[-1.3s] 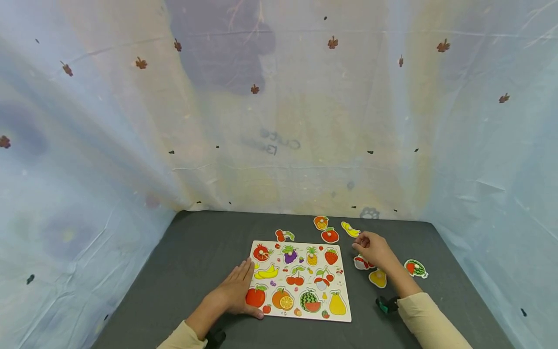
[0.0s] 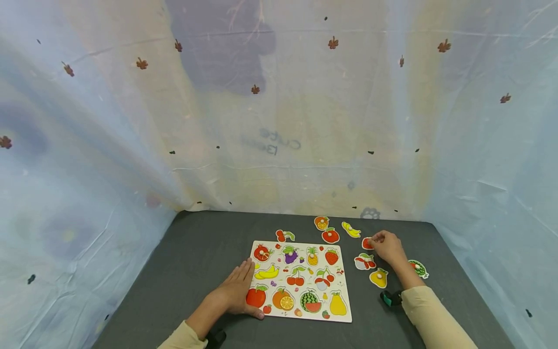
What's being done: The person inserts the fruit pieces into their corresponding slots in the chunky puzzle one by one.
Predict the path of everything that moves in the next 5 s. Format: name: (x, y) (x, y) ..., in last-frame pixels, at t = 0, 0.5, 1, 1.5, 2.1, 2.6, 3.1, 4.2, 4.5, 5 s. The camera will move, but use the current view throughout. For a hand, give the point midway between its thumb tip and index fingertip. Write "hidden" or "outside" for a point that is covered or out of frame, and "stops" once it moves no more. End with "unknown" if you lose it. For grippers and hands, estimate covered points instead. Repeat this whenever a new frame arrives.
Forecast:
red strawberry puzzle piece: (369, 243) (369, 244) (369, 243) (369, 242) (364, 240) (359, 242) (353, 243) (339, 251) (334, 254) (331, 256)
right hand: (369, 243) (369, 244) (369, 245) (369, 244) (364, 242) (357, 243) (352, 245) (337, 251) (333, 254) (330, 256)

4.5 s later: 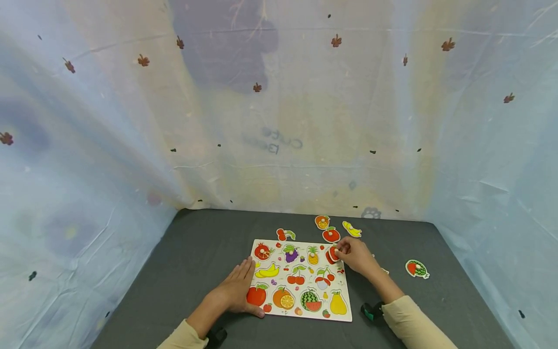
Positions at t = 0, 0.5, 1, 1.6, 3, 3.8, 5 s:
right hand: (334, 253) (330, 256) (330, 256) (329, 257) (337, 250) (350, 237) (350, 231)

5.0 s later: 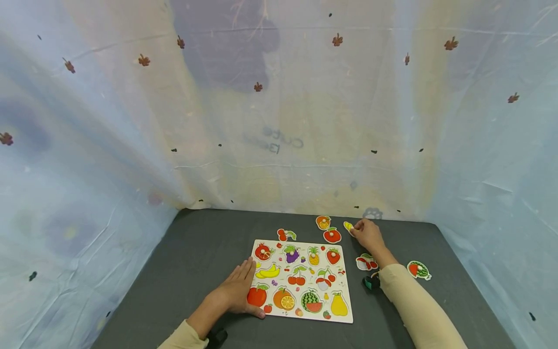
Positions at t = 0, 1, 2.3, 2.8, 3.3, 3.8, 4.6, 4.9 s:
yellow banana puzzle piece: (352, 230) (351, 230) (337, 230) (329, 233) (319, 239) (308, 244) (294, 253) (287, 256)
right hand: (351, 231) (350, 232) (338, 233) (330, 236) (319, 242) (308, 247) (293, 254) (285, 258)

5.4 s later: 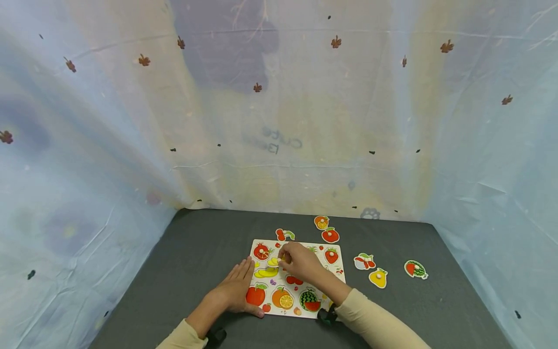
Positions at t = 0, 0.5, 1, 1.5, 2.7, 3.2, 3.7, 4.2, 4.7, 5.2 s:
yellow banana puzzle piece: (276, 263) (270, 268) (267, 271) stops
right hand: (275, 264) (270, 269) (267, 271) (265, 273) (263, 274) (269, 266) (276, 252) (283, 240) (283, 235) (282, 234)

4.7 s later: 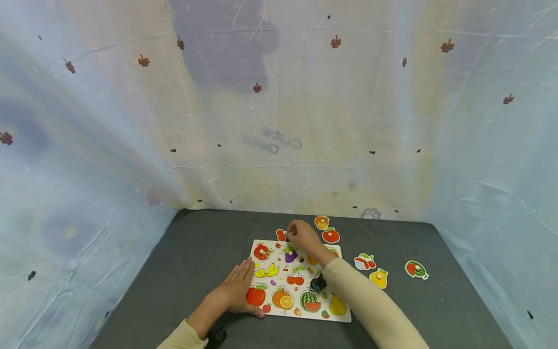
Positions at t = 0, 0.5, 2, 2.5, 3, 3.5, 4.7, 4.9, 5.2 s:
red cherries puzzle piece: (284, 235) (284, 235) (287, 233) (290, 236) (291, 238) (292, 242) (294, 259) (295, 263) (295, 268)
right hand: (283, 235) (282, 234) (285, 231) (287, 234) (289, 236) (289, 240) (291, 258) (290, 261) (290, 266)

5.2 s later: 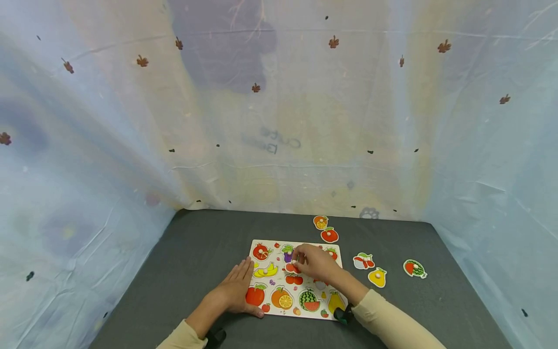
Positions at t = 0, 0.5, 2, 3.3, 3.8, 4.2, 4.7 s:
right hand: (289, 265) (290, 272) (289, 275) (297, 275) (306, 273) (314, 272) (325, 271)

